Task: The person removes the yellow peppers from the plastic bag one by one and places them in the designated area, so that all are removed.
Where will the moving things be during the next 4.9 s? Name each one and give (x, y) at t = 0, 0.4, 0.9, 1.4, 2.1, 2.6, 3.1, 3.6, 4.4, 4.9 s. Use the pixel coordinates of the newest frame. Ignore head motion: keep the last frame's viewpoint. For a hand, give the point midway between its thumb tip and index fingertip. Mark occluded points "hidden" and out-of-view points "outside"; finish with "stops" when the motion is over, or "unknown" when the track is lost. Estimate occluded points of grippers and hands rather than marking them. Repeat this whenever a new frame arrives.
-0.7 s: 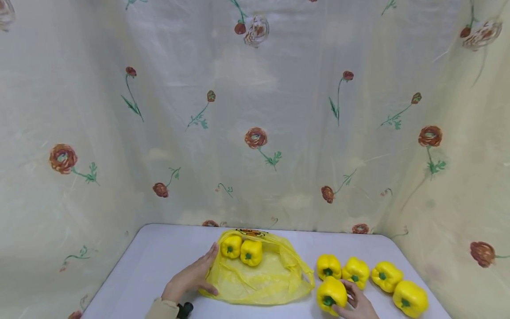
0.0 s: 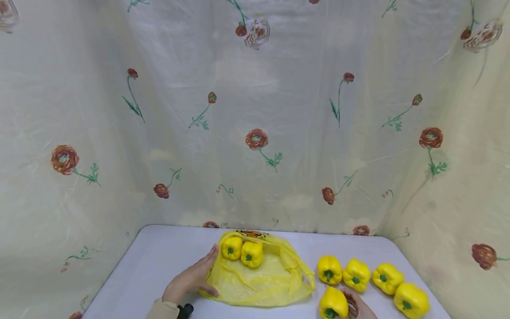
right hand: (335, 292) (335, 293) (336, 292) (338, 284) (340, 276) (341, 263) (330, 262) (312, 255) (285, 245) (279, 239)

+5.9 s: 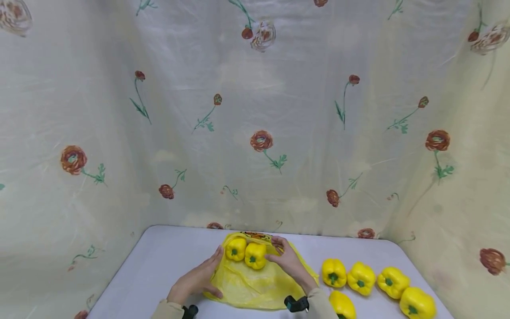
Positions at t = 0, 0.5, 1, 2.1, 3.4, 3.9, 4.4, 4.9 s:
yellow bell pepper: (256, 255) (256, 255) (256, 255) (254, 258) (258, 261) (257, 260) (259, 259) (265, 264)
right hand: (273, 240) (268, 238) (265, 239) (261, 247) (263, 248) (263, 248) (264, 248) (269, 253)

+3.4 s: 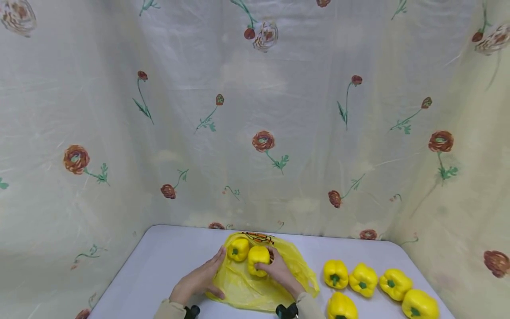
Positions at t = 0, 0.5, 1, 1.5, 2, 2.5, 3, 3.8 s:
yellow bell pepper: (259, 261) (258, 260) (261, 259) (266, 265) (272, 271) (278, 274) (296, 276) (341, 286)
right hand: (265, 249) (264, 248) (266, 249) (270, 254) (275, 260) (280, 262) (299, 263) (341, 271)

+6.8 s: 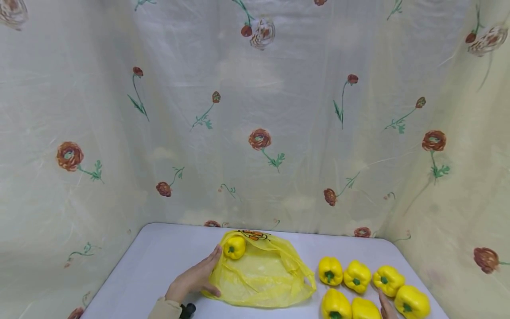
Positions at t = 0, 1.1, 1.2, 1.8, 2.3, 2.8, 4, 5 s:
right hand: (369, 290) (366, 271) (362, 269) (337, 266) (314, 269) (288, 268) (256, 247) (246, 237)

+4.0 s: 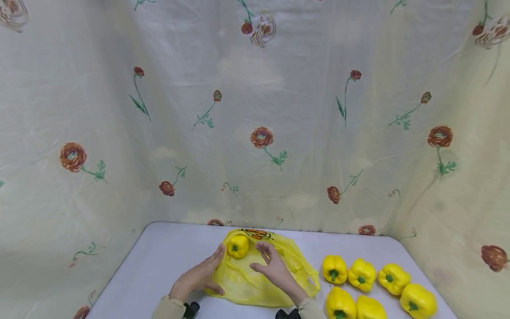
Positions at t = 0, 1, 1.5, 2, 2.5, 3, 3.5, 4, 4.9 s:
right hand: (259, 246) (249, 236) (250, 233) (248, 232) (246, 234) (245, 234) (244, 237) stops

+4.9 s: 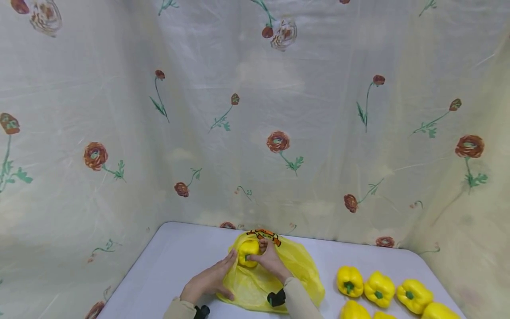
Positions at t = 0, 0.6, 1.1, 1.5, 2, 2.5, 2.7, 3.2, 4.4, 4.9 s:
yellow bell pepper: (249, 253) (249, 253) (248, 254) (249, 256) (250, 258) (250, 259) (250, 259) (253, 259) (257, 258) (258, 260)

